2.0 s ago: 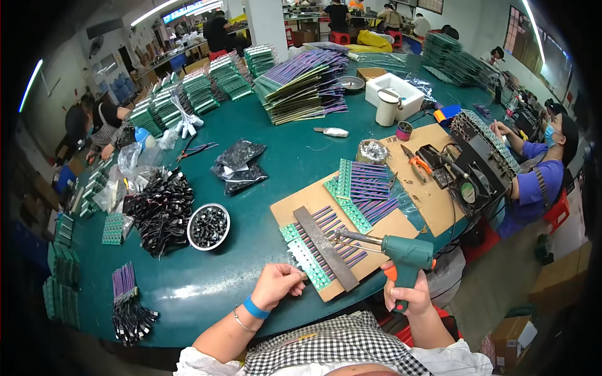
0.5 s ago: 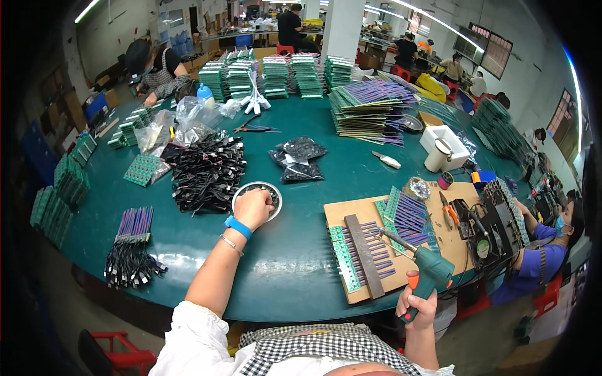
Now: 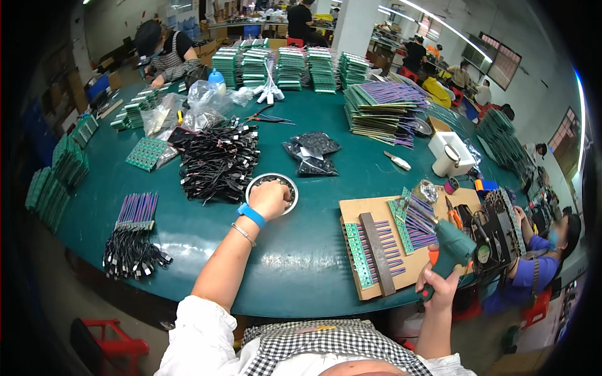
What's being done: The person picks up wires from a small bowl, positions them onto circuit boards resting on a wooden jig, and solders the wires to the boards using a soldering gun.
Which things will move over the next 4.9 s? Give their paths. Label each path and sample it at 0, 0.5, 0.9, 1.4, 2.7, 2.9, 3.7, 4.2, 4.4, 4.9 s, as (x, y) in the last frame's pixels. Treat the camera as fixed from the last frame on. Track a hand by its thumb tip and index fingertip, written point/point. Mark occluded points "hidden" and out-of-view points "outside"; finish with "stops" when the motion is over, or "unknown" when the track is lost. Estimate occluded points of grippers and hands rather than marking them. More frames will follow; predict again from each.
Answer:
green soldering gun: (452, 243) (449, 243) (444, 246) (442, 250) (438, 256) (430, 249) (405, 258) (414, 265) (415, 270) (413, 282)
left hand: (287, 203)/(286, 200) (283, 199)/(278, 196) (280, 201)/(278, 200) (280, 201)/(274, 198) (280, 182)/(277, 184) (306, 198)/(304, 199) (376, 280)/(374, 265) (380, 293)/(377, 283) (381, 302)/(379, 291) (366, 302)/(367, 301)
right hand: (430, 271)/(435, 246) (425, 270)/(432, 248) (422, 273)/(427, 252) (419, 276)/(423, 255) (418, 280)/(418, 260) (410, 276)/(410, 256) (377, 285)/(393, 257) (387, 290)/(397, 266) (384, 299)/(396, 273) (378, 310)/(390, 279)

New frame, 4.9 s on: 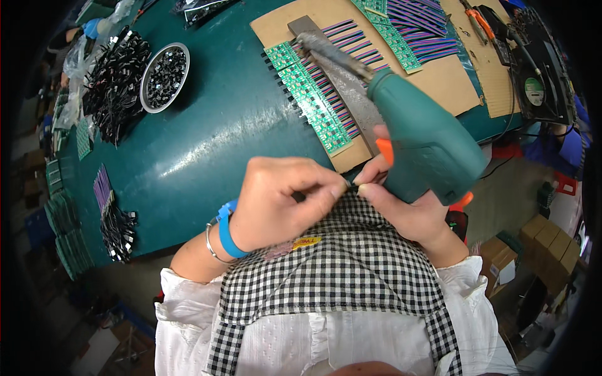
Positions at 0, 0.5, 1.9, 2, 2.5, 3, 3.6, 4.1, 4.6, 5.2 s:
green soldering gun: (425, 136) (482, 149) (466, 173) (466, 173) (465, 182) (477, 169) (495, 156) (489, 146) (455, 113) (414, 127)
small black component: (351, 185) (316, 133) (319, 133) (319, 133) (319, 134) (319, 132) hidden hidden hidden hidden
left hand: (336, 187)/(339, 183) (311, 131)/(313, 141) (314, 133)/(316, 145) unknown
right hand: (367, 193)/(376, 133) (442, 191)/(443, 137) (431, 210)/(438, 189) (430, 224)/(431, 175) (427, 216)/(439, 198) (444, 213)/(440, 164) (463, 204)/(458, 152) (457, 197)/(452, 144) (393, 172)/(401, 112) (362, 183)/(371, 171)

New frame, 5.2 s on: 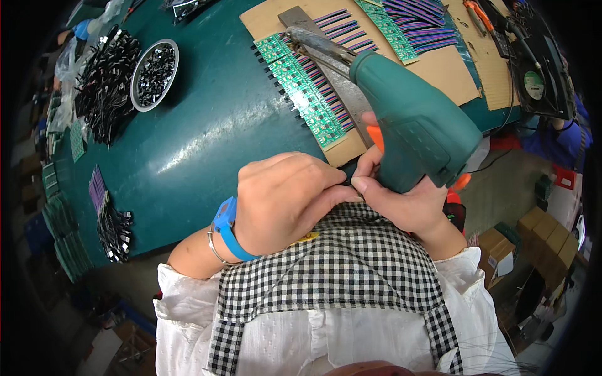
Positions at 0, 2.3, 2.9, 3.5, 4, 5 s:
green soldering gun: (414, 120) (475, 173) (470, 175) (467, 178) (482, 173) (476, 173)
small black component: (347, 182) (317, 136) stops
left hand: (347, 191)/(344, 178) (314, 135)/(311, 144) (308, 137)/(311, 144) (312, 134)/(311, 143) stops
right hand: (359, 180)/(369, 167) (436, 217)/(437, 170) (434, 221)/(435, 175) (431, 215)/(442, 195) (447, 216)/(443, 171) (443, 218)/(441, 168)

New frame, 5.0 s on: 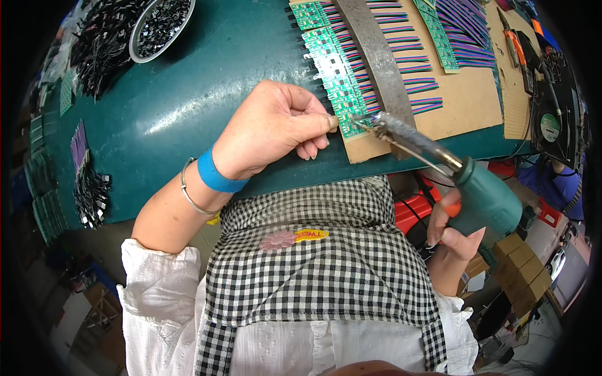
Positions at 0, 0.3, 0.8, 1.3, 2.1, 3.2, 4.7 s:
green soldering gun: (486, 197) (506, 190) (570, 98) (553, 99) (555, 129) (467, 96) (502, 173)
left hand: (335, 122)/(329, 130) (334, 120)/(329, 127) (322, 118)/(322, 125) (256, 46)/(256, 39) (174, 15)/(170, 10) (395, 184)/(426, 195) (330, 129)/(330, 136)
right hand: (447, 234)/(452, 183) (467, 231)/(467, 177) (553, 107)/(545, 72) (530, 99)/(530, 79) (521, 139)/(529, 105) (398, 153)/(423, 92) (451, 202)/(465, 149)

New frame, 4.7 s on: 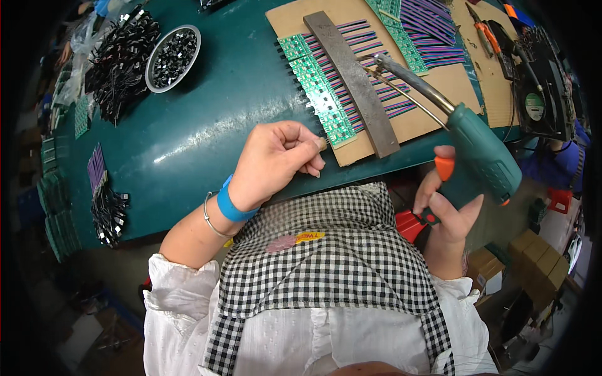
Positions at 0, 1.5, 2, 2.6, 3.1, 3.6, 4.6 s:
green soldering gun: (481, 155) (470, 190) (467, 190) (466, 193) (469, 198) (475, 191) (500, 172)
right hand: (436, 191)/(445, 142) (435, 233)/(433, 191) (432, 225)/(438, 199) (431, 227)/(437, 204) (430, 230)/(441, 213) (440, 233)/(441, 188) (467, 215)/(461, 164)

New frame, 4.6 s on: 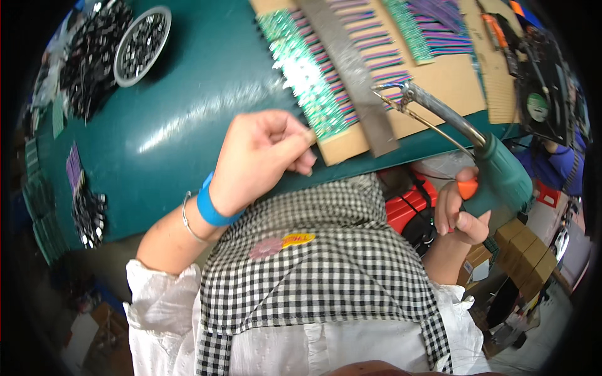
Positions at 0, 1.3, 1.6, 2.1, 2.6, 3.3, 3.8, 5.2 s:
green soldering gun: (502, 176) (514, 71) (522, 91) (533, 122) (544, 149) (546, 107) (522, 77) outside
short black cable: hidden hidden hidden hidden hidden (90, 144) (366, 146) (402, 14)
right hand: (465, 218)/(461, 163) (486, 81)/(484, 51) (488, 93)/(480, 102) (504, 127)/(502, 97) (508, 164)/(515, 116) (482, 140)/(501, 76) (436, 112)/(464, 51) (450, 21)/outside

